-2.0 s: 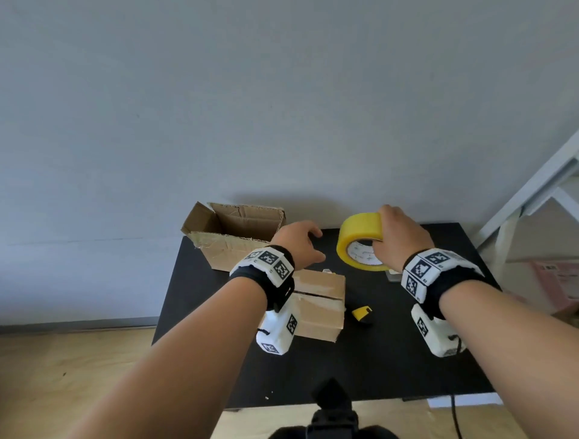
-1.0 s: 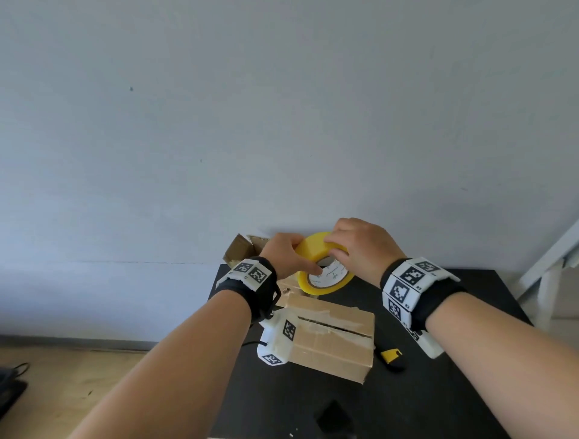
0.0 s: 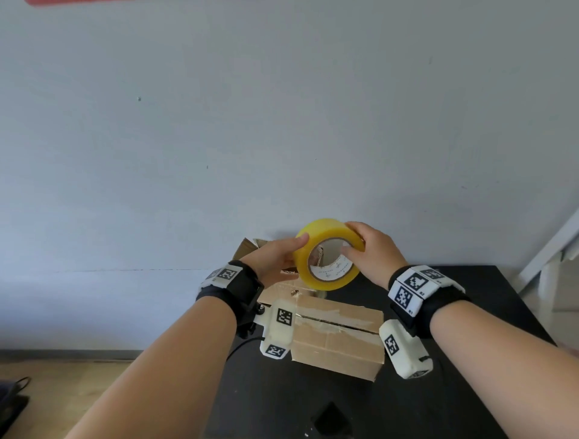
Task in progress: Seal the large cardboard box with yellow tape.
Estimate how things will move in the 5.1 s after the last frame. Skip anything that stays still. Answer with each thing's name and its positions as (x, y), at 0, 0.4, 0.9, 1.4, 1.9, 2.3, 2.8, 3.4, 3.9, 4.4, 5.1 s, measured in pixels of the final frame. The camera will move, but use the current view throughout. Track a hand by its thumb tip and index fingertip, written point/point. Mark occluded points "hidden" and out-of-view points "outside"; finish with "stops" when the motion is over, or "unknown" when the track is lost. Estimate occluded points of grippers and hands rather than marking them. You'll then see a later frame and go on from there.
yellow tape roll: (328, 254) (323, 262) (316, 261) (315, 260) (317, 276) (317, 277) (318, 280) (316, 278) (315, 282) (314, 288) (309, 291)
left hand: (314, 235)/(318, 248) (303, 232)/(313, 243) (297, 233)/(303, 241) (303, 229)/(304, 238) (308, 238)/(311, 250) (314, 230)/(315, 246) (313, 233)/(316, 250) (313, 234)/(316, 248) (321, 240)/(320, 259) (321, 245)/(315, 265) (316, 250)/(313, 268)
right hand: (340, 245)/(340, 224) (334, 258)/(329, 241) (328, 250)/(329, 235) (327, 242)/(324, 228) (325, 257)/(322, 260) (321, 253)/(320, 260) (316, 255)/(319, 265) (319, 253)/(321, 265) (322, 258)/(323, 267) (328, 267)/(331, 274) (321, 272)/(311, 277)

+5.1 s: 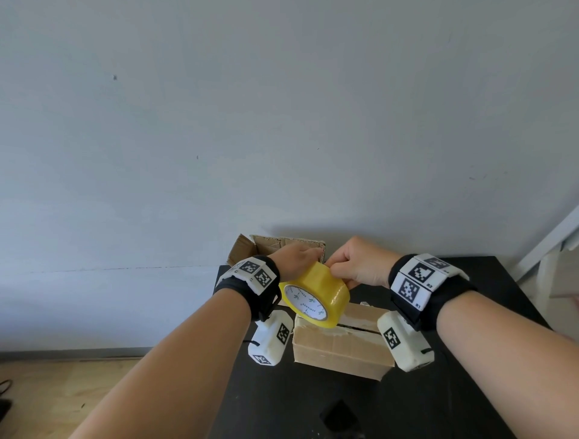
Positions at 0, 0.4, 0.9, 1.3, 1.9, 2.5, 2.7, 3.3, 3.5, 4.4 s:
yellow tape roll: (316, 294) (316, 289) (314, 281) (313, 283) (310, 283) (300, 285) (297, 286) (287, 298) (286, 304) (335, 271)
left hand: (321, 249)/(319, 268) (320, 245)/(323, 262) (304, 243)/(305, 262) (306, 243)/(301, 259) (307, 240)/(305, 259) (302, 243)/(296, 258) (296, 245)/(293, 258) (286, 253)/(279, 269) (289, 257)/(279, 272) (323, 236)/(321, 247)
right hand: (329, 273)/(318, 279) (326, 266)/(322, 265) (336, 252)/(334, 262) (340, 257)/(332, 267) (326, 264)/(323, 265) (316, 268)/(317, 268) (313, 267)/(312, 267) (305, 278)/(304, 284) (308, 285)/(307, 293) (350, 272)/(350, 250)

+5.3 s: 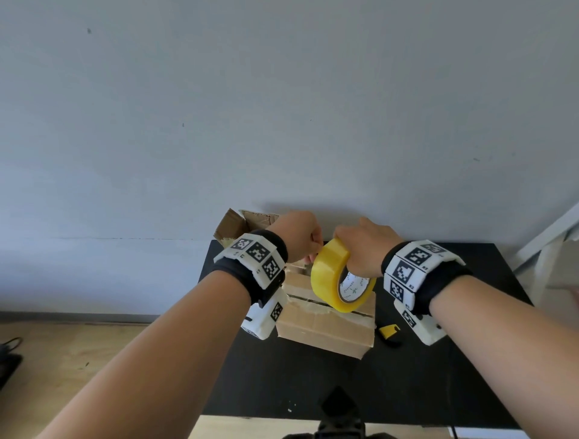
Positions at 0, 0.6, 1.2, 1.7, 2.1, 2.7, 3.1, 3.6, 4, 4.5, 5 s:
yellow tape roll: (342, 276) (341, 282) (340, 277) (339, 279) (339, 280) (336, 280) (331, 281) stops
left hand: (317, 242)/(317, 255) (319, 246)/(320, 258) (325, 244)/(322, 256) (317, 259)/(318, 260) (317, 257)/(316, 260) (315, 257)/(312, 261) (306, 255)/(301, 265) (306, 254)/(303, 265) (304, 257)/(298, 266) (309, 254)/(301, 255) (309, 257)/(306, 260)
right hand: (348, 253)/(340, 245) (345, 255)/(336, 252) (342, 252)/(333, 247) (342, 254)/(330, 249) (340, 253)/(329, 247) (338, 253)/(324, 246) (330, 252)/(324, 251) (329, 252)/(325, 250) (327, 254)/(320, 252) (327, 254)/(320, 249) (327, 255)/(323, 253)

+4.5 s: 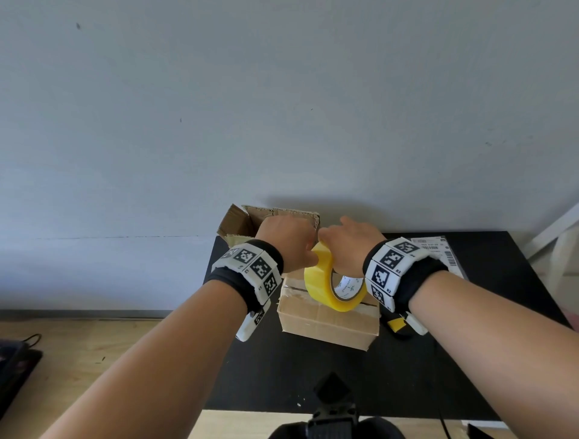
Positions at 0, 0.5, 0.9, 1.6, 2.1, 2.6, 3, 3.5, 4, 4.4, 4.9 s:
yellow tape roll: (334, 278) (335, 279) (332, 279) (333, 280) (337, 278) (331, 279) (333, 264) (337, 257) (345, 258) (339, 263) (338, 259)
left hand: (314, 249)/(305, 251) (313, 252)/(311, 255) (306, 249)/(299, 250) (312, 251)/(304, 249) (314, 254)/(308, 259) (306, 248)/(302, 250) (310, 232)/(306, 234) (333, 243)/(323, 232) (322, 218)/(324, 220) (333, 226)/(320, 234) (315, 221)/(305, 217)
right hand: (332, 249)/(325, 243) (332, 249)/(328, 247) (329, 258)/(322, 245) (330, 259)/(319, 242) (332, 253)/(327, 246) (330, 257)/(323, 243) (336, 239)/(321, 221) (352, 247)/(342, 226) (351, 245)/(348, 229) (348, 256)/(341, 230) (355, 263)/(363, 240)

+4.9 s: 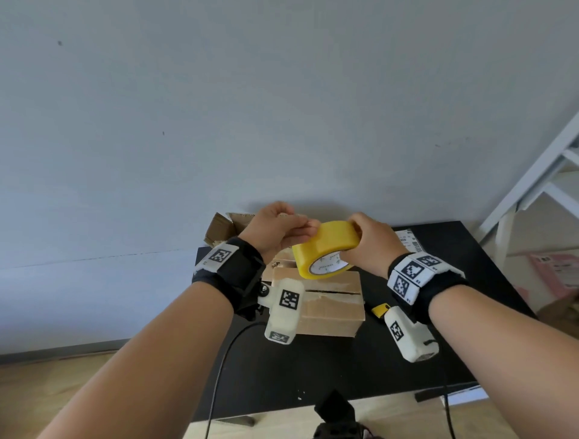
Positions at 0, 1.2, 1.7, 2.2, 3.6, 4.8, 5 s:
yellow tape roll: (327, 250) (329, 256) (347, 261) (356, 280) (336, 277) stops
left hand: (304, 217)/(295, 214) (305, 223)/(309, 237) (296, 248)/(294, 259) (285, 271)/(281, 273) (269, 296)/(270, 294) (230, 281)/(226, 289) (267, 274)/(264, 280)
right hand: (341, 253)/(346, 232) (347, 242)/(344, 222) (361, 251)/(348, 235) (364, 273)/(358, 248) (309, 291)/(311, 270) stops

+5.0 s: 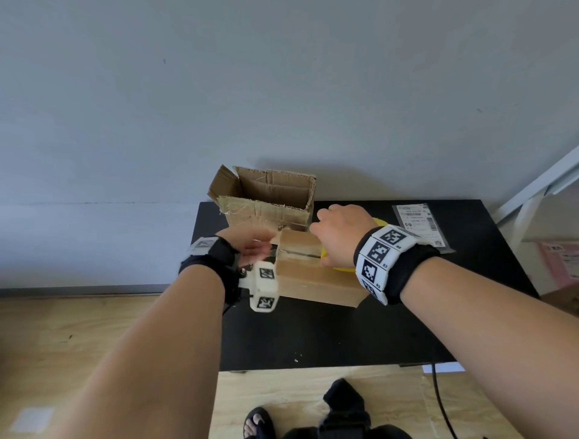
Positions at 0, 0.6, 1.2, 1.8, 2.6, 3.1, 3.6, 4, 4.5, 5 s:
yellow tape roll: (348, 245) (345, 245) (328, 237) (351, 234) (373, 242) (368, 247) (366, 251) (369, 248) (358, 188) (345, 215)
closed cardboard box: (321, 268) (320, 269) (305, 271) (305, 268) (306, 266) (308, 264) (304, 266) (301, 268) (332, 254) (327, 273)
left hand: (274, 237)/(270, 242) (294, 259)/(280, 243) (300, 254)/(285, 244) (299, 251)/(280, 247) (298, 252)/(281, 247) (306, 255)/(283, 246) (352, 272)/(342, 231) (347, 288)/(336, 231) (353, 254)/(323, 204) (339, 261)/(319, 228)
right hand: (315, 257)/(318, 237) (332, 258)/(331, 224) (347, 241)/(345, 219) (369, 233)/(360, 211) (383, 249)/(377, 220) (384, 251)/(376, 228) (385, 254)/(375, 231) (385, 252)/(378, 224) (378, 178)/(394, 150) (349, 219)/(359, 232)

